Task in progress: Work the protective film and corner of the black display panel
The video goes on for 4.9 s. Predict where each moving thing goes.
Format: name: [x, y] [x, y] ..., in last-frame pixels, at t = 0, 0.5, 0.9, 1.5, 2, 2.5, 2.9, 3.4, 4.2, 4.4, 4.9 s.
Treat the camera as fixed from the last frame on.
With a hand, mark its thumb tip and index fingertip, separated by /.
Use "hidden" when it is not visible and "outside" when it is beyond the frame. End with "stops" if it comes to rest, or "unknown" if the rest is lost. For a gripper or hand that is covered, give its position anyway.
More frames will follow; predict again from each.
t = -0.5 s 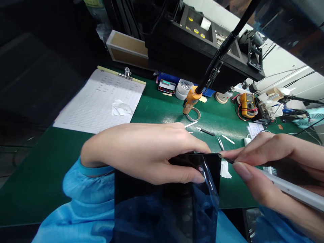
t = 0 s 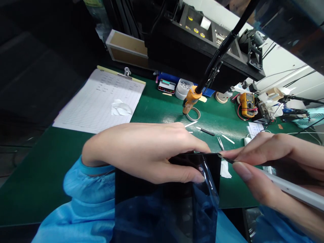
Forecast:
left hand: [200, 178]/[203, 178] [198, 181]/[201, 180] [195, 178]/[201, 178] [193, 174]/[199, 174] [198, 176]/[201, 176] [200, 176]/[204, 176] [200, 174]/[200, 175] [200, 176]/[201, 177] [200, 176]/[200, 180] [194, 174]/[199, 177] [197, 175]/[201, 177]

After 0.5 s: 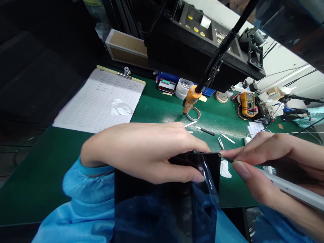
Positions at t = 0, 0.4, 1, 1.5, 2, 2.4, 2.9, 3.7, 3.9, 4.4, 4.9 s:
left hand: [197, 181]/[200, 180] [195, 178]/[201, 178] [193, 174]/[199, 174] [198, 176]/[200, 176] [200, 176]/[204, 176] [199, 175]/[199, 176] [199, 176]/[201, 178] [200, 176]/[199, 180] [193, 174]/[198, 177] [197, 175]/[200, 177] [189, 176]/[197, 178]

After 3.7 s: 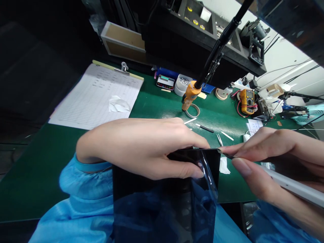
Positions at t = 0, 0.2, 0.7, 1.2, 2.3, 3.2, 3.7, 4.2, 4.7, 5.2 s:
left hand: [198, 172]/[198, 176] [192, 170]/[197, 173] [196, 172]/[199, 173] [188, 172]/[196, 174] [194, 173]/[202, 174] [199, 171]/[199, 173] [199, 171]/[198, 175] [194, 170]/[197, 172] [192, 171]/[197, 172] [189, 171]/[196, 170]
right hand: [230, 156]/[243, 169] [230, 157]/[243, 170] [231, 158]/[244, 171] [231, 158]/[245, 170] [233, 158]/[245, 171] [232, 157]/[250, 174] [232, 157]/[245, 172] stops

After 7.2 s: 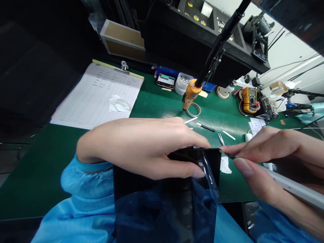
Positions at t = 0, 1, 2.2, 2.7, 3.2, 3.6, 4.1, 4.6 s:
white utility knife: [282, 181] [283, 178] [267, 202] [250, 195] [287, 208] [279, 213] hidden hidden
left hand: [198, 172]/[199, 173] [198, 171]/[199, 170] [187, 173]/[203, 165] [196, 169]/[206, 159] [193, 173]/[202, 170] [195, 175]/[205, 165] [200, 177]/[201, 169] [200, 175]/[203, 169]
right hand: [231, 158]/[248, 175] [234, 156]/[248, 169] [229, 143]/[222, 144] [246, 163]/[209, 149] [248, 145]/[249, 159] [235, 150]/[223, 158] unknown

